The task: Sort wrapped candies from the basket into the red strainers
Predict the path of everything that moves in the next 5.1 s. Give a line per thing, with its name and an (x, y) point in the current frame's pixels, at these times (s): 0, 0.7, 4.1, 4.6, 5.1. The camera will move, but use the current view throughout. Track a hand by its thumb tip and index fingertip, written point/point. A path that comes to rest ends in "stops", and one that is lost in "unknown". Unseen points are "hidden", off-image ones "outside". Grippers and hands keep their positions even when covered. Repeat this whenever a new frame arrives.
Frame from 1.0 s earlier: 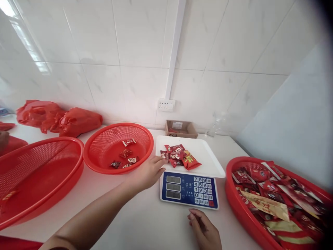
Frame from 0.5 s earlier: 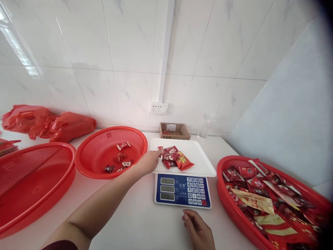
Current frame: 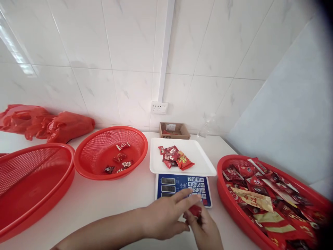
small dark red candy: (195, 211) (170, 168) hidden hidden hidden
handful of red wrapped candies: (170, 156) (170, 156) (170, 156) (173, 154) (147, 156)
left hand: (187, 227)/(199, 198) (161, 169)/(169, 169) (171, 168)/(171, 147) (168, 154)/(174, 152) (136, 158)/(136, 141)
right hand: (186, 207)/(186, 204) (197, 190)/(196, 180) unknown

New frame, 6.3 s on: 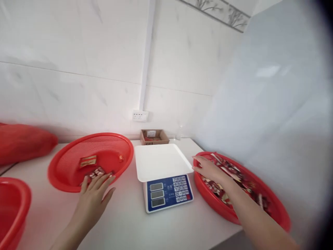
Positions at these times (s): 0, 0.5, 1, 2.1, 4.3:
left hand: (113, 188)/(116, 178) (137, 193)/(140, 185) (134, 199)/(136, 190) (129, 203)/(135, 198) (133, 204)/(136, 200)
right hand: (194, 168)/(191, 158) (212, 190)/(203, 177) (216, 168)/(214, 165) (161, 160)/(162, 161) unknown

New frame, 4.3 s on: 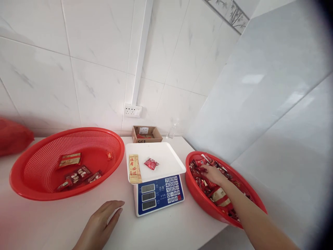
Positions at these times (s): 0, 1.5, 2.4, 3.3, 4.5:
small red candy packet: hidden hidden (149, 146) (157, 154) hidden

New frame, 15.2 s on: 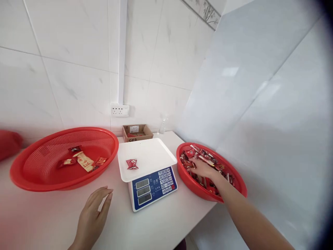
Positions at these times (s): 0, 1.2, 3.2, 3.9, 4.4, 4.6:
gold packet with red stripe: hidden (154, 155) (144, 157) stops
pair of small red candies: hidden hidden hidden (160, 159) (142, 165) (142, 165)

